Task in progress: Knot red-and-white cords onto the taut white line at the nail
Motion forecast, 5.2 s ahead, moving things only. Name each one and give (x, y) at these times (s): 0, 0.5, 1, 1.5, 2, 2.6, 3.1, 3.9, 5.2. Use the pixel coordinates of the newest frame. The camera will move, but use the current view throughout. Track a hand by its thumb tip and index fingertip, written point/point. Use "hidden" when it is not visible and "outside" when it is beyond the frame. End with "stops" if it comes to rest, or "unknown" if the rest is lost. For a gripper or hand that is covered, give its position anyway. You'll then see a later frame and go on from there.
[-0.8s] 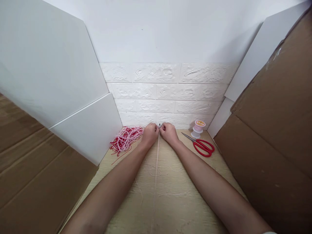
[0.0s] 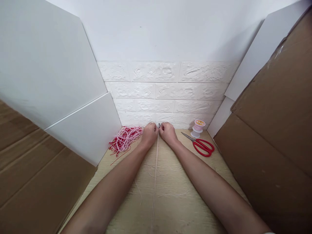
thin pale pink cord: (159, 128) (159, 128) (160, 128) (160, 129) (159, 132) (158, 132) (159, 132) (159, 139) (158, 135)
left hand: (155, 128)/(156, 131) (155, 128)/(156, 130) (154, 130)/(155, 131) (154, 130)/(155, 130) (154, 130)/(156, 131) (154, 130)/(155, 132) (155, 129)/(153, 131) (156, 135)/(161, 134) (150, 134)/(147, 144)
right hand: (162, 127)/(162, 130) (163, 127)/(163, 130) (168, 123)/(167, 126) (168, 128)/(171, 137) (167, 151)/(175, 160) (171, 152)/(175, 157) (166, 134)/(165, 137) (161, 144)/(161, 140) (208, 120)/(203, 117)

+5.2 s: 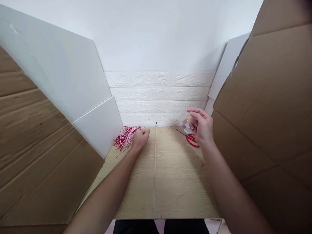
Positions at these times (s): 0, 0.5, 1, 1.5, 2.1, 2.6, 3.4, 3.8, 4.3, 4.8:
thin pale pink cord: (156, 129) (156, 132) (159, 135) (157, 132) (156, 131) (156, 133) (156, 135) stops
left hand: (149, 130)/(146, 139) (152, 132)/(147, 140) (157, 134)/(155, 141) (149, 131)/(152, 130) (148, 135)/(151, 132) (148, 135)/(151, 133) (151, 134)/(154, 135) (152, 134)/(153, 137) (154, 135)/(152, 138) (153, 138)/(154, 138)
right hand: (192, 114)/(189, 112) (189, 134)/(191, 136) (170, 137)/(171, 137) (164, 140)/(165, 136) (164, 133)/(163, 132) (167, 134)/(165, 135) (160, 139)/(161, 141) (163, 141)/(163, 142) (161, 139)/(163, 141) (160, 138)/(162, 140)

